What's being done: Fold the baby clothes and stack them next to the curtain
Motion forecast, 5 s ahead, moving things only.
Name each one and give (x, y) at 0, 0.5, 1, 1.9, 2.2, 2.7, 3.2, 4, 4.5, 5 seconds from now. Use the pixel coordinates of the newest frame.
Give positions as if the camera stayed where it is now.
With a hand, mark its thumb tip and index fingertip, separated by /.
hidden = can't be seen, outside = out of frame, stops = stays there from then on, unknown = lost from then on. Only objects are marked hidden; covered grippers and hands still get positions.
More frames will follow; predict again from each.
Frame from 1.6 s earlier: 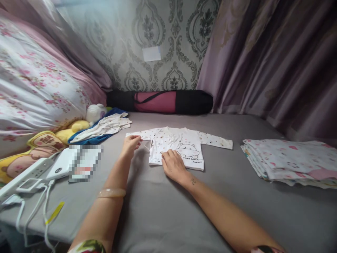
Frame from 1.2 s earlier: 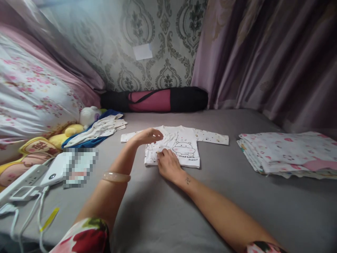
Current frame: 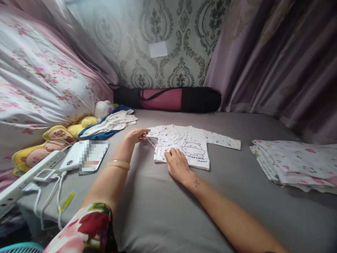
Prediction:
left hand: (152, 131)/(147, 132) (161, 127)/(158, 125) (157, 155)/(159, 154) (173, 143)/(172, 136) (175, 139)/(173, 136) (178, 135)/(173, 129) (196, 148)/(193, 139) (206, 136)/(205, 131) (209, 138)/(205, 131) (213, 142)/(206, 131)
right hand: (169, 158)/(166, 158) (169, 158)/(167, 158) (178, 149)/(173, 146) (176, 143)/(177, 136) (178, 140)/(179, 135) (187, 133)/(190, 127) (204, 133)/(207, 130) (236, 140)/(235, 140) (241, 136)/(239, 134) (227, 121)/(227, 121)

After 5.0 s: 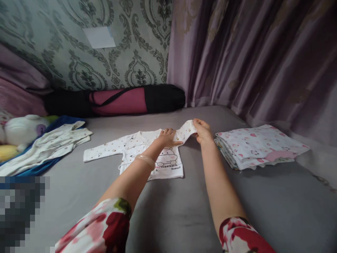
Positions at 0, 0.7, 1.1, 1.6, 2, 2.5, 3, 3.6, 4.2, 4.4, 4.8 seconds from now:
left hand: (183, 143)/(176, 131) (148, 146)/(145, 136) (122, 165)/(120, 153) (109, 182)/(108, 168) (48, 210)/(40, 203) (30, 219)/(16, 219) (64, 208)/(62, 200) (91, 205)/(92, 195) stops
right hand: (192, 120)/(192, 119) (159, 126)/(159, 122) (171, 128)/(169, 123) (164, 137)/(167, 131) (150, 145)/(151, 138) unknown

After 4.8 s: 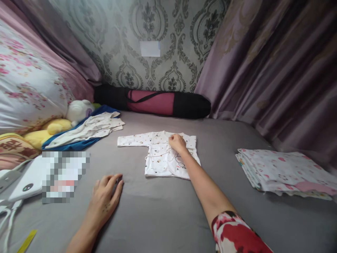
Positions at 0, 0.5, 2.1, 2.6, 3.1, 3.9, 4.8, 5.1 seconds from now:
left hand: (122, 182)/(122, 176) (122, 183)/(122, 176) (127, 125)/(125, 124) (150, 121)/(149, 122) (162, 125)/(162, 123) (154, 149)/(155, 138) (154, 136)/(153, 137) (161, 138)/(165, 136)
right hand: (172, 137)/(171, 139) (184, 140)/(188, 135) (148, 143)/(151, 134) (155, 138)/(156, 132) (178, 128)/(168, 134) (180, 138)/(180, 134) (183, 138)/(182, 134) (169, 140)/(169, 134)

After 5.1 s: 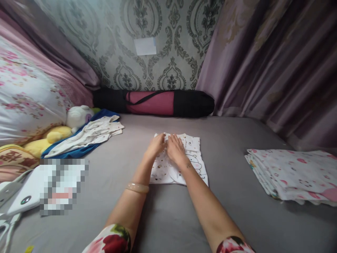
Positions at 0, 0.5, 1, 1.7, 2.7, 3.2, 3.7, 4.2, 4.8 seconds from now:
left hand: (162, 141)/(165, 139) (166, 143)/(161, 136) (168, 144)/(163, 137) (159, 137)/(161, 131) (167, 144)/(165, 138) (169, 143)/(163, 137) (167, 144)/(164, 137) (170, 145)/(168, 139) (163, 148)/(161, 139)
right hand: (170, 143)/(169, 136) (168, 146)/(167, 138) (172, 143)/(174, 137) (183, 138)/(183, 137) (169, 144)/(171, 137) (176, 141)/(180, 136) (176, 142)/(180, 136) (173, 145)/(172, 139) (185, 146)/(187, 138)

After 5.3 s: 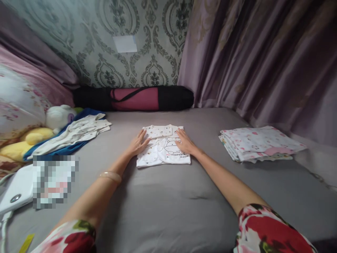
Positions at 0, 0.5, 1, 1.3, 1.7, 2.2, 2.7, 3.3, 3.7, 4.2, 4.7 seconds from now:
white patterned baby shirt: (163, 145) (164, 145) (163, 145) (163, 145) (164, 145) (163, 145) (162, 143) (163, 145) (164, 154) (164, 150) (165, 146)
left hand: (149, 139)/(146, 131) (143, 164)/(143, 149) (142, 171)/(146, 162) (135, 157)/(138, 154) (144, 165)/(147, 158) (138, 166)/(144, 162) (139, 160)/(143, 155) (139, 160)/(145, 159) (133, 174)/(142, 171) (138, 151)/(140, 154) (143, 140)/(145, 140)
right hand: (176, 141)/(176, 131) (185, 172)/(178, 160) (190, 181)/(181, 172) (192, 173)/(183, 167) (192, 169)/(184, 164) (192, 162)/(185, 164) (189, 161)/(181, 157) (189, 158)/(177, 156) (198, 169)/(182, 169) (189, 149)/(187, 146) (184, 138)/(185, 138)

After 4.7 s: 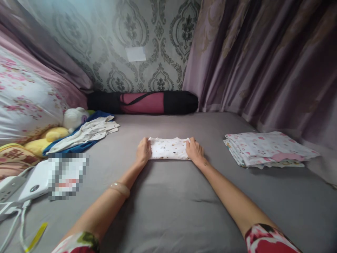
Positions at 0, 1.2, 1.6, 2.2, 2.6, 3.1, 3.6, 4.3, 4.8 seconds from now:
left hand: (149, 141)/(151, 141) (153, 142)/(155, 141) (166, 149)/(165, 142) (165, 144)/(166, 140) (164, 146)/(164, 141) (167, 149)/(166, 141) (164, 148)/(161, 140) (156, 148)/(154, 140) (151, 144)/(152, 140)
right hand: (188, 141)/(189, 141) (186, 143)/(183, 142) (168, 151)/(166, 142) (167, 148)/(165, 140) (167, 148)/(165, 141) (170, 148)/(168, 141) (174, 147)/(174, 139) unknown

